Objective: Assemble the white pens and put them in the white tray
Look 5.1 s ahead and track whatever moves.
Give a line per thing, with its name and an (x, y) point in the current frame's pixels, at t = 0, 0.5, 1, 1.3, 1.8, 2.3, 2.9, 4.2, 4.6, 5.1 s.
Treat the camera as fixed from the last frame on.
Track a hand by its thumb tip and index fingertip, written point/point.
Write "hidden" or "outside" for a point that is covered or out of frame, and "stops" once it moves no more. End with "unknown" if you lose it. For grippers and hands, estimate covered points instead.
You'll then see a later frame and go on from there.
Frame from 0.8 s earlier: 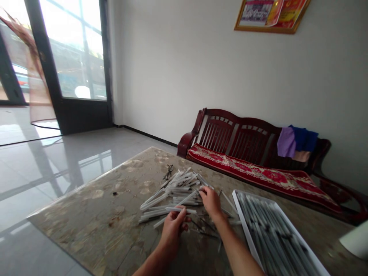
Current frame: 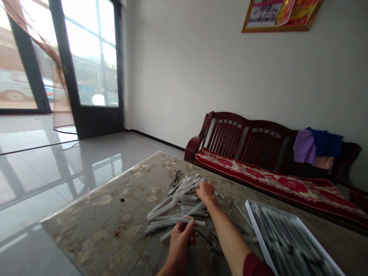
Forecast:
white pen barrel: (190, 222) (194, 222) (198, 225) (199, 227) (204, 233) (204, 233) (203, 231) (212, 228) (195, 226) (189, 222)
small pen tip: (200, 185) (210, 222) (211, 224) (211, 225) (213, 233) hidden hidden hidden hidden hidden
left hand: (194, 220)/(192, 221) (197, 220)/(193, 219) (200, 224)/(196, 221) (202, 225)/(198, 223) (204, 228)/(201, 227) (204, 229)/(200, 228) (205, 230)/(201, 229) (205, 234)/(203, 226) (200, 227)/(200, 227) (199, 224)/(197, 226)
right hand: (200, 189)/(197, 188) (211, 223)/(211, 221) (212, 226)/(211, 225) (213, 227)/(212, 227) (215, 229)/(211, 235) (215, 230)/(211, 242) (215, 230)/(211, 242) (221, 228)/(221, 244) (215, 210)/(211, 215) (211, 211)/(207, 212)

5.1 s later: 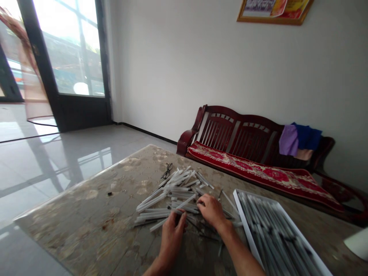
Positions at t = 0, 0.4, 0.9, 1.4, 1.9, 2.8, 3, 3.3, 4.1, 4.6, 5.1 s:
white pen barrel: (177, 212) (177, 211) (178, 210) (185, 215) (194, 221) (280, 214) (272, 214) hidden hidden hidden hidden
translucent pen cap: hidden (201, 181) (207, 204) (204, 214) (207, 222) hidden hidden hidden hidden hidden hidden
white pen barrel: hidden hidden hidden hidden hidden hidden hidden hidden (189, 215) (176, 213) (177, 210)
left hand: (188, 213)/(187, 215) (187, 210)/(186, 213) (185, 208)/(184, 208) (189, 213)/(188, 212) (193, 217)/(191, 216) (200, 233)/(202, 235) (200, 235)/(204, 238) (201, 235)/(204, 240) (194, 218)/(195, 217) (187, 212)/(186, 214) (182, 209)/(180, 211)
right hand: (201, 201)/(197, 202) (204, 187)/(200, 187) (208, 201)/(208, 199) (203, 215)/(206, 214) (204, 216)/(204, 220) (265, 196)/(267, 202) unknown

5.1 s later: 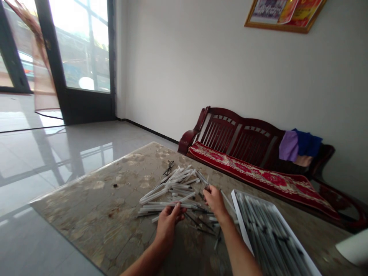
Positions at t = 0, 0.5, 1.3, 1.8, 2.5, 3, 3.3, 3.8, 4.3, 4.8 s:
white pen barrel: (178, 205) (179, 204) (166, 199) (166, 199) (172, 201) (176, 203) (180, 204) (181, 204) (186, 211) (186, 211)
thin pen refill: (203, 180) (198, 202) hidden hidden hidden hidden hidden hidden hidden hidden
small pen tip: hidden hidden hidden hidden (194, 178) (198, 203) (197, 206) (197, 206) hidden hidden
left hand: (183, 203)/(181, 206) (181, 204)/(180, 203) (167, 197)/(165, 199) (167, 197)/(164, 199) (179, 199)/(176, 201) (182, 203)/(179, 201) (184, 205)/(182, 203) (186, 206)/(183, 203) (188, 210)/(187, 208) (190, 211)/(187, 209)
right hand: (204, 191)/(202, 193) (205, 200)/(204, 202) (178, 193)/(174, 193) (180, 196)/(176, 196) (195, 184)/(191, 183) (198, 202)/(198, 200) (197, 206)/(197, 205) (197, 209)/(197, 207) (202, 210)/(197, 219) (202, 213)/(197, 222)

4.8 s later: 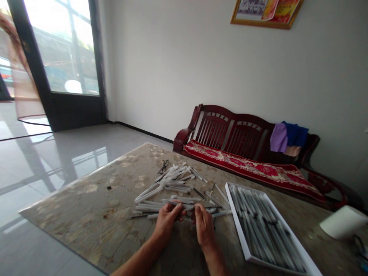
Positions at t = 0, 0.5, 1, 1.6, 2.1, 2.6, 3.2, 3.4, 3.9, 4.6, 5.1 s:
white pen barrel: (180, 205) (182, 206) (181, 205) (188, 211) (162, 200) (163, 198) (172, 200) (173, 200) (179, 203) (194, 211) (246, 204)
translucent pen cap: hidden hidden hidden hidden (170, 192) (191, 188) (191, 200) (191, 200) (192, 204) (211, 205) hidden
left hand: (183, 204)/(182, 204) (185, 207)/(184, 207) (185, 206)/(184, 207) (186, 216)/(187, 208) (169, 197)/(169, 198) (167, 194)/(170, 197) (176, 198)/(177, 200) (176, 198)/(177, 200) (180, 202)/(180, 201) (192, 220)/(192, 210) (198, 229)/(200, 234)
right hand: (195, 206)/(192, 214) (195, 207)/(193, 218) (195, 208)/(193, 219) (195, 208)/(199, 222) (176, 193)/(168, 194) (190, 187)/(189, 186) (191, 199)/(191, 198) (192, 199)/(192, 199) (189, 203)/(190, 204) (207, 203)/(205, 206) (242, 191)/(242, 194)

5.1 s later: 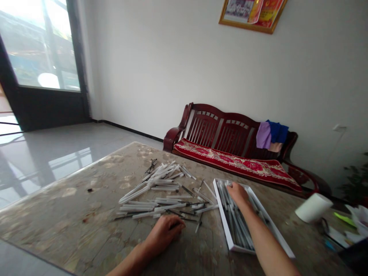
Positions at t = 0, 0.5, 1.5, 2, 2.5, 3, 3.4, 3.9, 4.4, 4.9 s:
white pen barrel: hidden hidden (180, 202) (162, 202) (163, 199) (159, 200) (156, 200) (155, 199) (165, 202) (162, 200)
thin pen refill: hidden hidden hidden (185, 174) (183, 171) (188, 176) (191, 207) (182, 219) (184, 211) (183, 191)
left hand: (184, 226)/(187, 230) (183, 224)/(186, 229) (175, 208)/(180, 211) (157, 197)/(161, 200) (163, 197)/(163, 196) (161, 196)/(160, 198) (158, 195)/(156, 198) (158, 196)/(156, 199) (169, 200)/(166, 203) (165, 198)/(163, 200)
right hand: (228, 186)/(228, 189) (207, 194)/(206, 194) (177, 201)/(178, 199) (184, 190)/(182, 189) (187, 177)/(187, 176) (196, 191)/(194, 190) (198, 210)/(199, 211) (189, 226)/(193, 226) (190, 215)/(193, 215) (187, 188)/(185, 192)

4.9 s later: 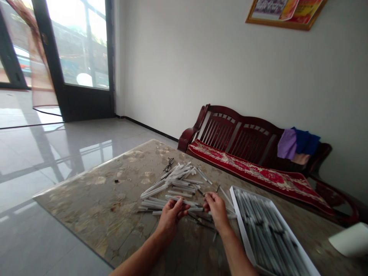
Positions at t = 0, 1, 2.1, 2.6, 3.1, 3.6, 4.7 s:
white pen barrel: (181, 201) (179, 200) (183, 204) (184, 203) (185, 204) (188, 207) (198, 212)
left hand: (185, 199)/(182, 200) (184, 199)/(181, 199) (186, 203)/(184, 202) (188, 204)/(186, 204) (189, 203)/(187, 205) (193, 206)/(190, 207) (194, 212)/(192, 214)
right hand: (205, 193)/(202, 196) (199, 202)/(199, 202) (199, 204)/(196, 211) (201, 206)/(197, 216) (201, 208)/(196, 212) (202, 207)/(201, 218) (212, 212)/(211, 228)

